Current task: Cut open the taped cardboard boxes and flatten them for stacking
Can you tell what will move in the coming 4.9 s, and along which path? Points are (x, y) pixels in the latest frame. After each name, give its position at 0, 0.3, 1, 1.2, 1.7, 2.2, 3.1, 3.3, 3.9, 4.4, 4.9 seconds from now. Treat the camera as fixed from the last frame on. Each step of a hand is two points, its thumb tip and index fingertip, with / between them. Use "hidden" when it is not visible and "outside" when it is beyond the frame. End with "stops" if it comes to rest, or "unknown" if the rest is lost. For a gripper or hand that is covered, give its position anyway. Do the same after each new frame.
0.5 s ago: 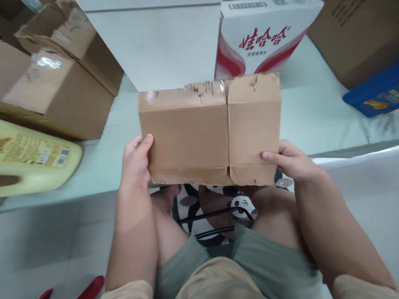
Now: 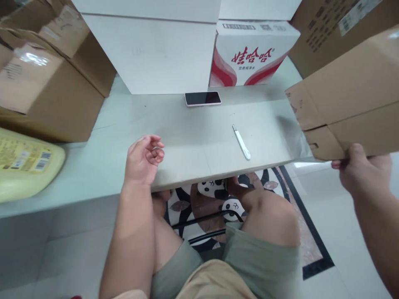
brown cardboard box: (352, 104) (353, 33) (288, 72) stops
taped brown cardboard box: (47, 96) (47, 96) (47, 96) (47, 96) (71, 102) (180, 164) (198, 146) (201, 148) (213, 147) (215, 146) (203, 138)
left hand: (150, 137)/(155, 141) (147, 136)/(156, 138) (136, 152)/(120, 142) (95, 163)/(77, 166) outside/(5, 198) (42, 154)/(96, 137) (181, 139)/(174, 135) (189, 141)/(173, 131) (205, 155)/(193, 139) (205, 147)/(198, 131) (175, 141)/(170, 132)
right hand: (342, 143)/(347, 148) (329, 77)/(335, 66) (225, 131)/(223, 126) (144, 135)/(135, 128) (74, 123)/(60, 122) (216, 167)/(217, 173) (243, 148)/(257, 122) (249, 150)/(239, 141) (259, 158)/(248, 156) (255, 155)/(247, 142) (265, 142)/(249, 135)

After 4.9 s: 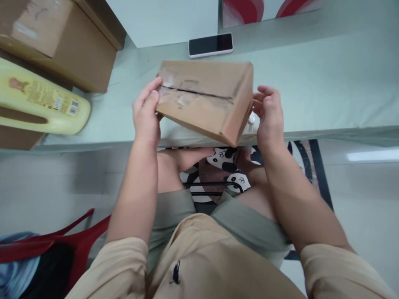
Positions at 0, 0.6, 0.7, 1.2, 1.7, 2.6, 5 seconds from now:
taped brown cardboard box: (206, 100) (200, 82) (202, 88) (188, 95) (188, 96) (221, 98) (221, 98)
white utility knife: (252, 121) (252, 121) (252, 121) (252, 121) (245, 102) (248, 75) (260, 82)
left hand: (156, 91)/(156, 84) (181, 117)/(197, 127) (189, 124)/(196, 138) (177, 98)/(182, 90) (172, 103)/(181, 95) (208, 80)/(198, 64) (201, 117)/(205, 109)
right hand: (266, 99)/(252, 91) (226, 129)/(219, 104) (233, 123)/(224, 107) (218, 136)/(203, 125) (238, 120)/(240, 109) (240, 95)/(236, 78) (240, 109)/(248, 89)

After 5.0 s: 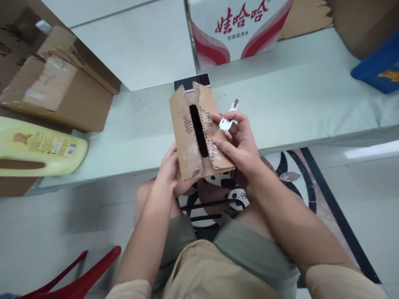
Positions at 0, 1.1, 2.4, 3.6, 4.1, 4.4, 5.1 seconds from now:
taped brown cardboard box: (199, 133) (193, 138) (198, 122) (200, 123) (201, 123) (200, 122) (201, 117)
white utility knife: (229, 117) (211, 125) (224, 160) (212, 166) (214, 174) (237, 183) (242, 117)
left hand: (188, 146)/(192, 137) (202, 170)/(200, 159) (213, 161)/(216, 149) (213, 160)/(207, 161) (212, 159)/(208, 162) (212, 160)/(208, 161) (203, 148)/(197, 142)
right hand: (215, 141)/(222, 122) (212, 157)/(210, 129) (230, 151)/(224, 156) (224, 157)/(219, 164) (225, 163)/(221, 175) (241, 179)/(238, 195) (224, 130)/(227, 124)

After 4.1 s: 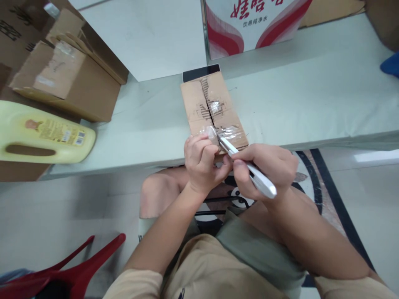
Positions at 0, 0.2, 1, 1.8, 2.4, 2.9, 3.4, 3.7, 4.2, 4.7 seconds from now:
taped brown cardboard box: (213, 115) (213, 114) (213, 108) (181, 91) (178, 99) (163, 100) (158, 96) (169, 98) (184, 111) (167, 96)
white utility knife: (247, 166) (265, 180) (260, 109) (214, 111) (214, 111) (214, 111) (214, 111) (214, 111) (214, 111) (225, 112)
left hand: (223, 154)/(219, 156) (223, 154)/(219, 155) (213, 142)/(208, 135) (164, 115)/(154, 114) (157, 126)/(156, 120) (137, 111)/(153, 112) unknown
right hand: (241, 157)/(235, 170) (260, 175)/(256, 192) (233, 124)/(237, 118) (214, 125)/(212, 114) (200, 120)/(206, 106) (175, 138)/(170, 113) (180, 137)/(172, 115) (180, 142)/(180, 114) (202, 121)/(212, 108) (230, 120)/(234, 109)

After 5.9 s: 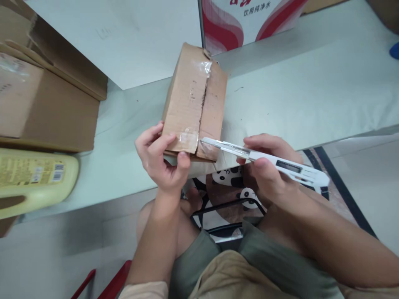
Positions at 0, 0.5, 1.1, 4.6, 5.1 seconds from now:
taped brown cardboard box: (195, 104) (198, 106) (192, 105) (198, 147) (199, 154)
white utility knife: (268, 161) (261, 163) (297, 156) hidden (252, 124)
left hand: (183, 151)/(172, 137) (188, 156)/(179, 139) (172, 150)/(164, 132) unknown
right hand: (253, 161)/(241, 148) (242, 164)/(233, 154) (309, 151)/(266, 146) (256, 122)/(258, 134) (275, 108)/(266, 113)

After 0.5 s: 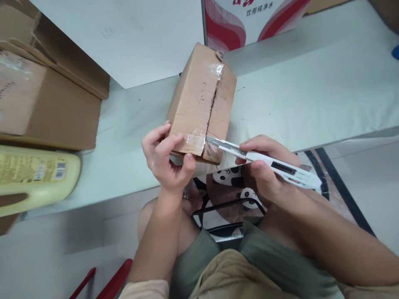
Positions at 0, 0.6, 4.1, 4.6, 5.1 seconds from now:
taped brown cardboard box: (201, 105) (196, 104) (200, 146) (201, 153) (202, 160)
white utility knife: (265, 162) (300, 155) hidden (254, 124) hidden
left hand: (191, 155)/(182, 138) (175, 149)/(168, 131) unknown
right hand: (246, 163)/(236, 153) (313, 151)/(269, 145) (258, 122)/(261, 134) (278, 108)/(269, 113) (235, 136)/(241, 119)

